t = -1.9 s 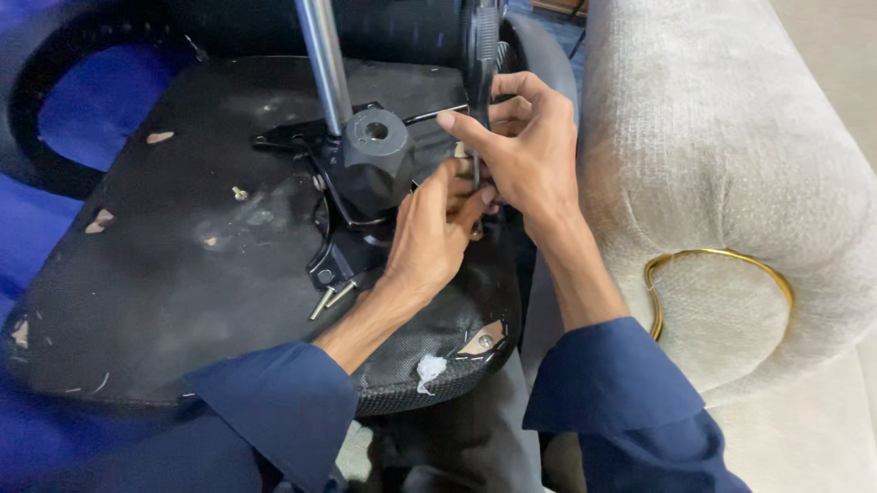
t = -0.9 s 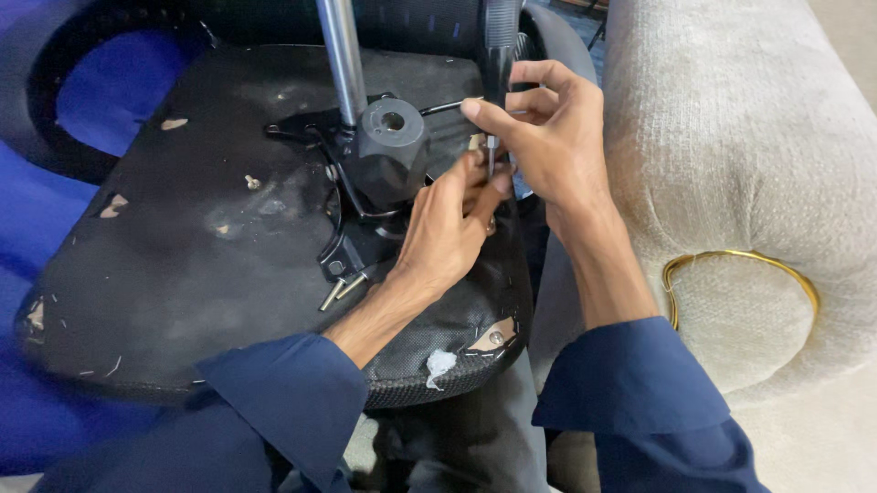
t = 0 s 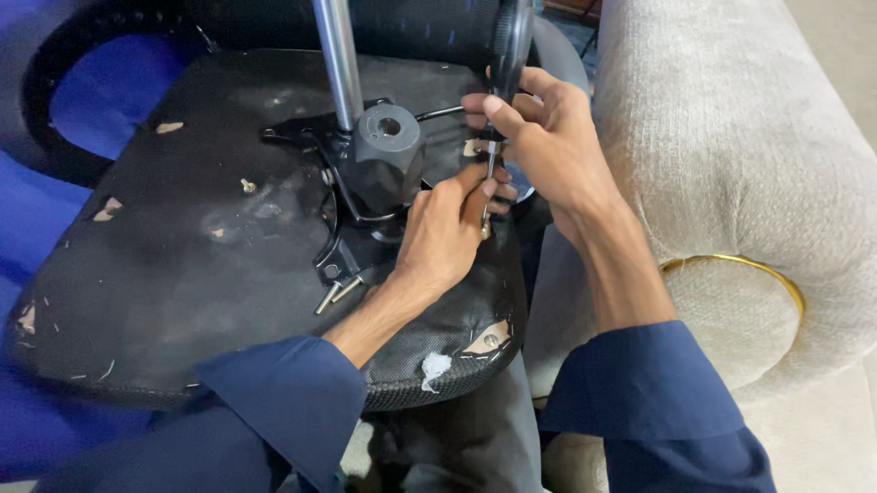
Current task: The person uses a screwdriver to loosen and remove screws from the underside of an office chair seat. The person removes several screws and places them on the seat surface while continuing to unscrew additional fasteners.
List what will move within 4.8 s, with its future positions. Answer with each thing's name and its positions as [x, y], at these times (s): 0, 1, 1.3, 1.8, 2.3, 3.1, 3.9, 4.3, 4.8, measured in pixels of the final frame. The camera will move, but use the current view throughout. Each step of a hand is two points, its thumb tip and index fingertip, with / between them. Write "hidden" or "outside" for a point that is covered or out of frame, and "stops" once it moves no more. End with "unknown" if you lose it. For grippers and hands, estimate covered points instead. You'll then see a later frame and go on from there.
left hand: [491, 181]/[504, 178] [492, 179]/[500, 186] [498, 176]/[488, 162] [495, 181]/[496, 171] [489, 181]/[500, 174] [494, 177]/[503, 172] [487, 175]/[496, 179] [494, 180]/[503, 174] [495, 175]/[500, 173]
right hand: [488, 100]/[489, 81] [476, 98]/[481, 83] [460, 112]/[489, 85] [474, 106]/[485, 98] [466, 110]/[476, 88] [464, 110]/[499, 108] [476, 105]/[473, 91] [467, 109]/[485, 97] [462, 115]/[508, 95]

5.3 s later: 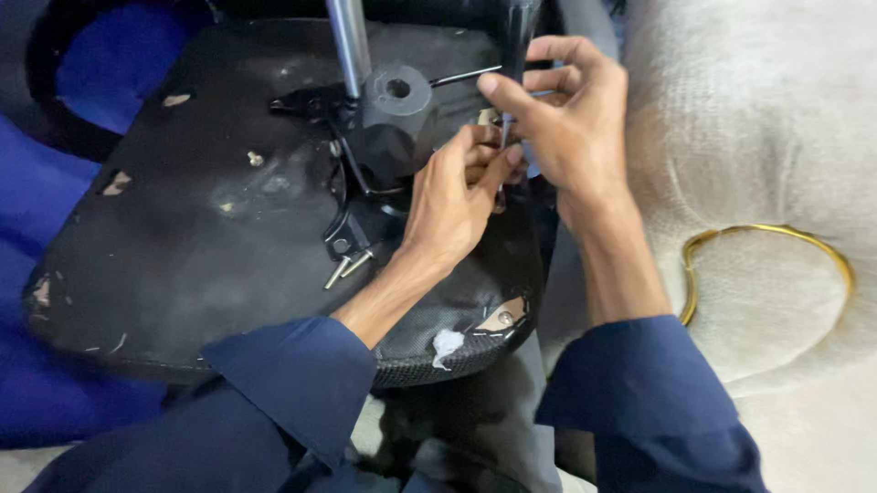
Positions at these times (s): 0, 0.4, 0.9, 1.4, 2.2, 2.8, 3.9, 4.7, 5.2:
left hand: [516, 146]/[507, 140] [509, 142]/[522, 142] [502, 139]/[518, 144] [509, 132]/[524, 128] [506, 142]/[516, 137] [513, 143]/[513, 123] [520, 153]/[504, 133] [513, 143]/[521, 143] [515, 150]/[526, 141]
right hand: [485, 71]/[523, 39] [506, 65]/[504, 47] [513, 37]/[498, 29] [514, 47]/[501, 51] [491, 46]/[512, 19] [491, 61]/[527, 22] [494, 72]/[523, 48] [519, 47]/[513, 56] [510, 55]/[519, 41]

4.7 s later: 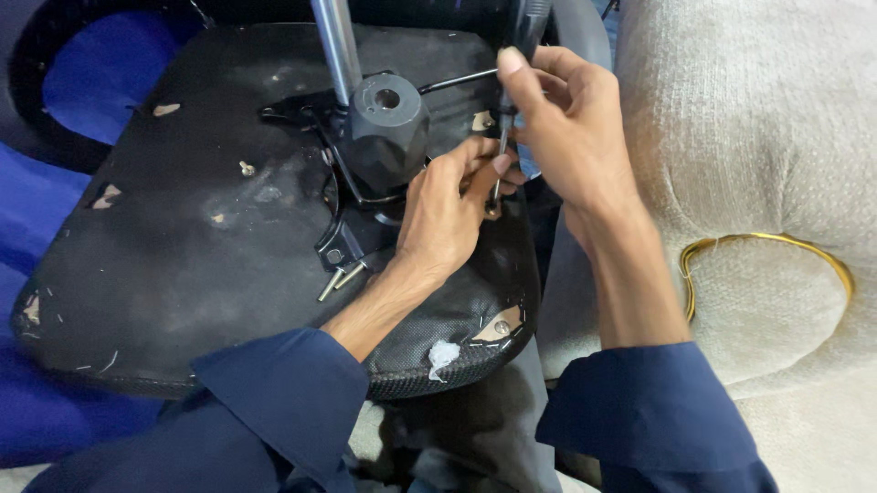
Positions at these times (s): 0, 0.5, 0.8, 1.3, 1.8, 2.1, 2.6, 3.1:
right hand: [506, 67]/[501, 74] [497, 74]/[507, 60] [487, 87]/[513, 71] [478, 81]/[502, 52] [488, 91]/[517, 29] [500, 71]/[519, 39] [487, 74]/[500, 27] [500, 81]/[496, 58]

